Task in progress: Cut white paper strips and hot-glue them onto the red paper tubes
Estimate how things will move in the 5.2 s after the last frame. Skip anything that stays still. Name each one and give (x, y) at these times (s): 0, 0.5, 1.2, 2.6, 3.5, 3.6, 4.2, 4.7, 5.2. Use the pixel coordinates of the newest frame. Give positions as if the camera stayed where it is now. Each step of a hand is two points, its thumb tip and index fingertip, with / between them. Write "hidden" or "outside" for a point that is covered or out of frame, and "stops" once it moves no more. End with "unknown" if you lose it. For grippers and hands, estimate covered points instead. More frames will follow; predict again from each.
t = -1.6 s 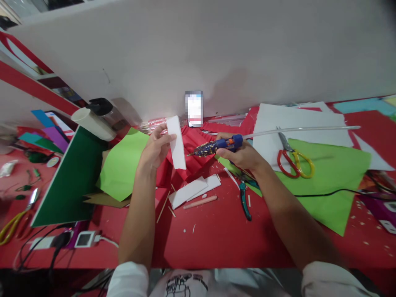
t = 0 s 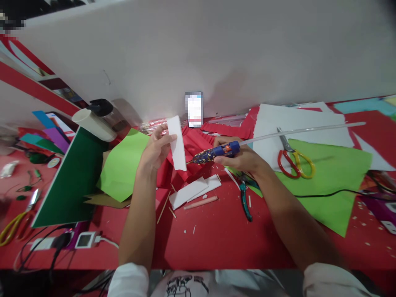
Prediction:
white paper strip: (178, 144) (177, 144) (178, 145) (187, 151) (185, 151) (184, 150) (183, 149) (182, 149) (179, 147)
blue hot glue gun: (220, 152) (219, 152) (222, 151) (235, 131) (230, 136) (228, 138) (227, 139) (225, 142) (218, 157)
left hand: (177, 136)/(171, 127) (178, 137)/(171, 128) (179, 138)/(173, 128) (190, 146)/(183, 132) (187, 144)/(181, 131) (187, 144)/(180, 131) (185, 142)/(179, 131) (184, 142)/(179, 130) (180, 139)/(173, 129)
right hand: (210, 160)/(223, 156) (212, 161)/(218, 158) (211, 159)/(223, 155) (224, 132)/(230, 137) (217, 139)/(230, 144) (216, 142)/(228, 146) (216, 144)/(226, 145) (214, 147)/(227, 149) (210, 166)/(222, 161)

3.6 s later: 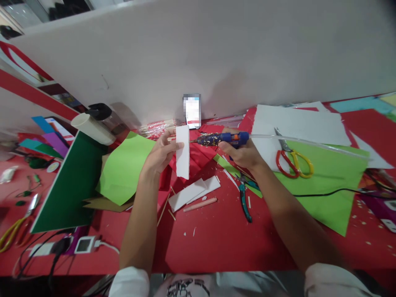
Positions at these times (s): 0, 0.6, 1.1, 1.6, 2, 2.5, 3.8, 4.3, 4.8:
white paper strip: (183, 152) (181, 151) (181, 151) (178, 149) (177, 144) (180, 146) (194, 141) (233, 154) (232, 176)
blue hot glue gun: (226, 139) (225, 141) (223, 143) (216, 159) (228, 158) (247, 144) (250, 152) stops
left hand: (185, 147)/(179, 133) (183, 145)/(177, 133) (183, 144)/(177, 133) (178, 142)/(171, 132) (175, 140)/(167, 130) (180, 139)/(171, 130) (192, 134)/(176, 128) (188, 139)/(182, 129) (187, 137)/(184, 133)
right hand: (214, 144)/(226, 147) (214, 146)/(224, 147) (212, 149)/(224, 150) (208, 168)/(220, 162) (228, 172)/(222, 166) (244, 158)/(256, 161) (200, 157)/(202, 157) (245, 163)/(247, 165) (244, 180)/(246, 183)

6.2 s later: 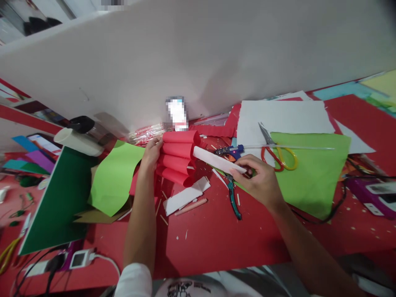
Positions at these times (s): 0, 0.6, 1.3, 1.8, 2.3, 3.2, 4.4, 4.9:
white paper strip: (219, 161) (219, 163) (212, 159) (207, 165) (204, 167) (203, 166) hidden hidden
row of red paper tubes: (178, 157) (180, 158) (183, 158) (182, 164) stops
left hand: (166, 139)/(164, 142) (165, 140)/(167, 141) (168, 142)/(169, 142) (175, 150)/(173, 150) (178, 154)/(174, 152) (179, 155)/(174, 153) (177, 155)/(172, 154) (177, 156)/(171, 156)
right hand: (232, 168)/(234, 170) (230, 166)/(233, 167) (216, 159)/(215, 161) (209, 166)/(210, 167) (203, 167)/(203, 168) (203, 166)/(203, 168) (207, 165)/(207, 165) (199, 163)/(199, 165)

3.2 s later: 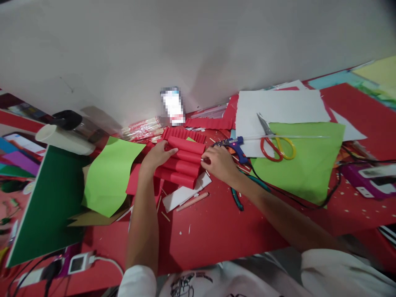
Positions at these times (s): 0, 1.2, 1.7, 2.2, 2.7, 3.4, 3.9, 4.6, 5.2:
white paper strip: (202, 160) hidden hidden hidden hidden hidden (190, 134) (197, 132) hidden
row of red paper tubes: (182, 162) (183, 163) (183, 161) (180, 163) (181, 163) (179, 163) (185, 141) (190, 138) (181, 147)
right hand: (202, 161)/(202, 162) (206, 159)/(206, 159) (198, 157)/(198, 159) (189, 159)/(181, 158) (192, 161)/(184, 154) (181, 158)/(185, 142) (190, 147)/(195, 135) (187, 148)/(196, 122) (194, 138)/(197, 125)

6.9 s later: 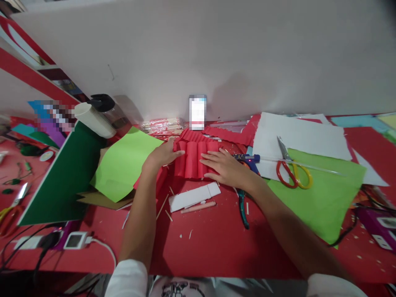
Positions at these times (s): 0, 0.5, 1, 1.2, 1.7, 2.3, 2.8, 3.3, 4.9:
row of red paper tubes: (196, 159) (197, 160) (196, 157) (194, 156) (203, 165) stops
white paper strip: (189, 197) (189, 197) (189, 197) (189, 197) (189, 197) (189, 197) (187, 198) (206, 155) (192, 156)
right hand: (204, 174)/(198, 162) (207, 167)/(201, 157) (211, 160)/(204, 150) (212, 159)/(206, 151) (215, 160)/(207, 157) (232, 166)/(219, 161) (234, 170)/(220, 158) (227, 159)/(225, 153) unknown

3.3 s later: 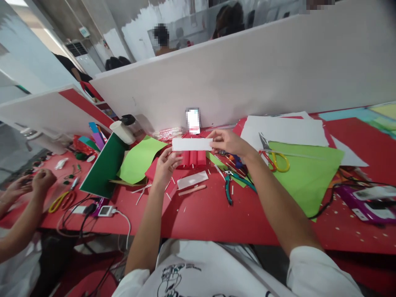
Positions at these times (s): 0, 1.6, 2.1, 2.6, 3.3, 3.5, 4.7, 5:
white paper strip: (192, 144) (185, 148) (183, 146) (174, 145) (174, 144) (176, 146) (185, 148) (185, 148)
red and yellow scissors: (271, 154) hidden (231, 157) (201, 171) (201, 173) (201, 174) (203, 171) (203, 170)
left hand: (180, 154)/(179, 150) (190, 154)/(188, 154) (186, 153)/(185, 153) (179, 150)/(178, 154) (180, 151)/(180, 154) (181, 151)/(181, 154) (189, 154)/(189, 157) (190, 155)/(189, 158)

